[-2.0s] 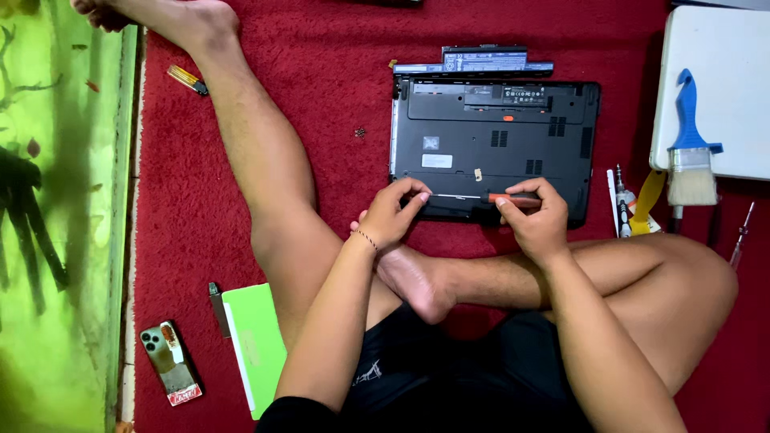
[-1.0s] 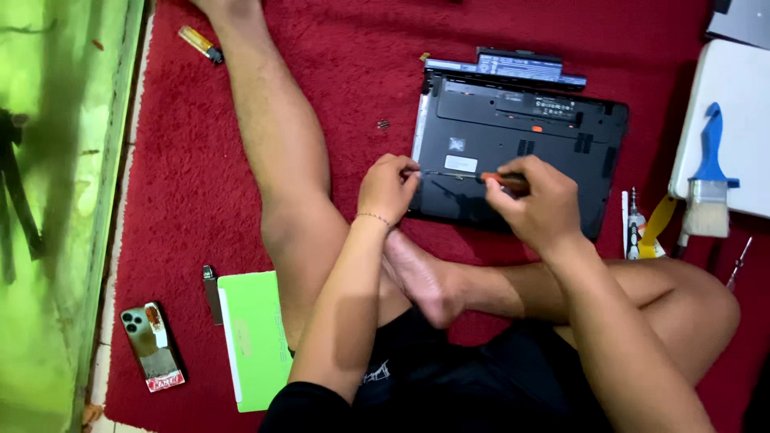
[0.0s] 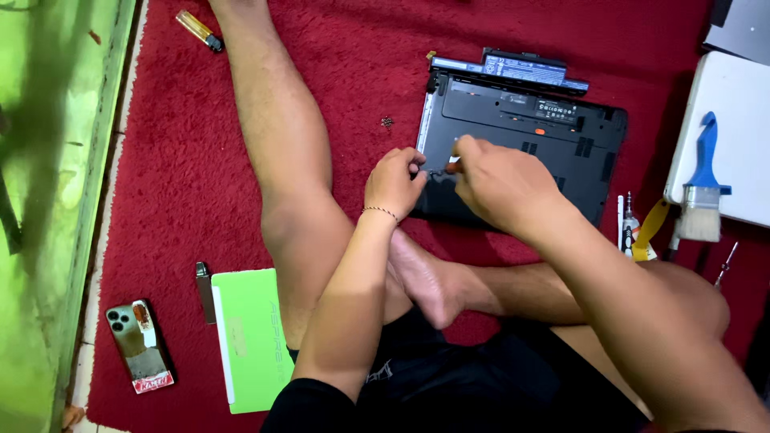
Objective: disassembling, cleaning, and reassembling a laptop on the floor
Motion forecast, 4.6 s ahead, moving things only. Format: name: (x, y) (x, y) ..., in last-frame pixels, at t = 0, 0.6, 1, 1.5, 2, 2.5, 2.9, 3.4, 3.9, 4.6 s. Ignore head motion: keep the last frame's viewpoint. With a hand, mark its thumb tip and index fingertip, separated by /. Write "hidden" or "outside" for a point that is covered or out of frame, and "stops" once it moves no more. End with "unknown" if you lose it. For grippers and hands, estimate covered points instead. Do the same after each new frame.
left hand: (421, 177)/(424, 164) (448, 175)/(437, 118) (463, 176)/(456, 134) (459, 178)/(463, 144) (461, 171)/(447, 128) (462, 174)/(444, 129) (461, 172)/(445, 130) (434, 170)/(446, 134) (377, 133)/(375, 123) (375, 122)/(379, 115)
right hand: (457, 178)/(466, 163) (454, 168)/(461, 152) (466, 163)/(482, 157) (458, 180)/(472, 159) (466, 163)/(484, 162) (454, 179)/(471, 155) (458, 172)/(472, 157) (461, 158)/(481, 156) (452, 172)/(466, 160) (449, 168)/(461, 168)

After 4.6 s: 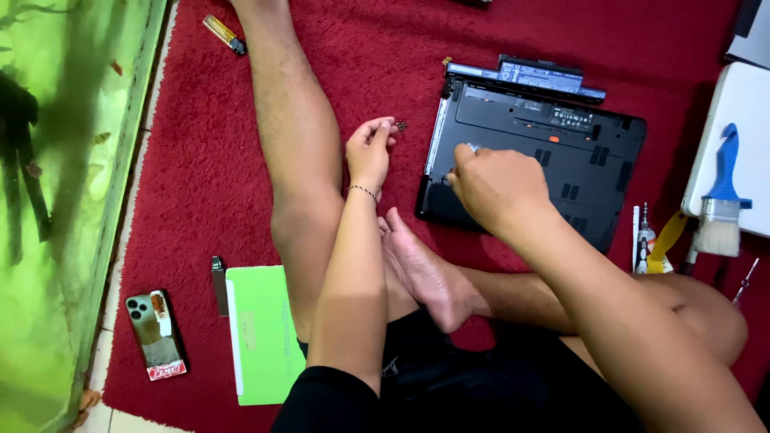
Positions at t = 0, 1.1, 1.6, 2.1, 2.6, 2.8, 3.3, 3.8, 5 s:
orange and black handled screwdriver: (451, 176) (469, 181) (540, 218) (549, 217) (548, 214) (546, 215) (546, 219) (544, 222) (559, 198)
tiny laptop screw: hidden hidden hidden hidden hidden hidden (486, 197) (487, 198) (513, 190)
left hand: (389, 125)/(394, 119) (396, 144)/(393, 139) (403, 140)/(396, 135) (412, 161)/(414, 152) (416, 157)/(420, 152) (455, 178)/(457, 177) (479, 199)/(484, 193) (482, 202)/(487, 195) (497, 205)/(507, 193)
right hand: (460, 172)/(472, 172) (474, 186)/(488, 182) (537, 227)/(558, 216) (544, 223)/(563, 218) (552, 219)/(562, 213) (549, 219)/(561, 212) (550, 223)/(561, 216) (549, 226)/(564, 217) (560, 201)/(572, 197)

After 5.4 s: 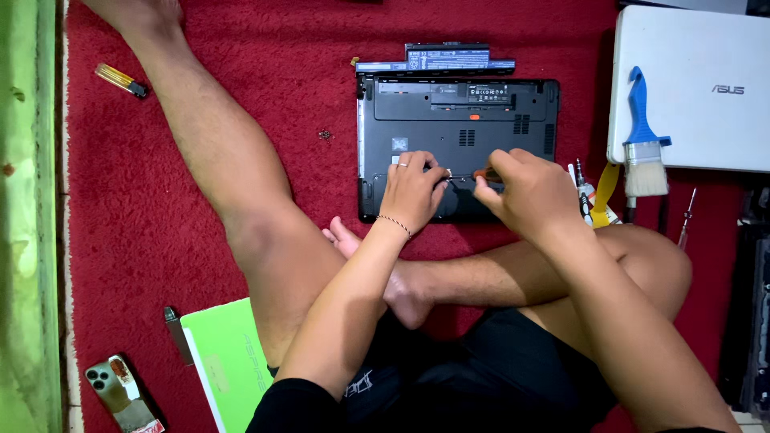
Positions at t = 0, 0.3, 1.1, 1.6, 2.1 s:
orange and black handled screwdriver: (480, 174) (473, 172) (456, 175) (460, 155) (464, 155)
left hand: (441, 186)/(444, 178) (444, 182)/(443, 179) (444, 187)/(459, 149) (475, 171)/(478, 108) (484, 181)/(484, 113)
right hand: (481, 179)/(494, 177) (476, 176)/(491, 173) (465, 174)/(485, 170) (468, 164)/(481, 149) (468, 161)/(495, 160)

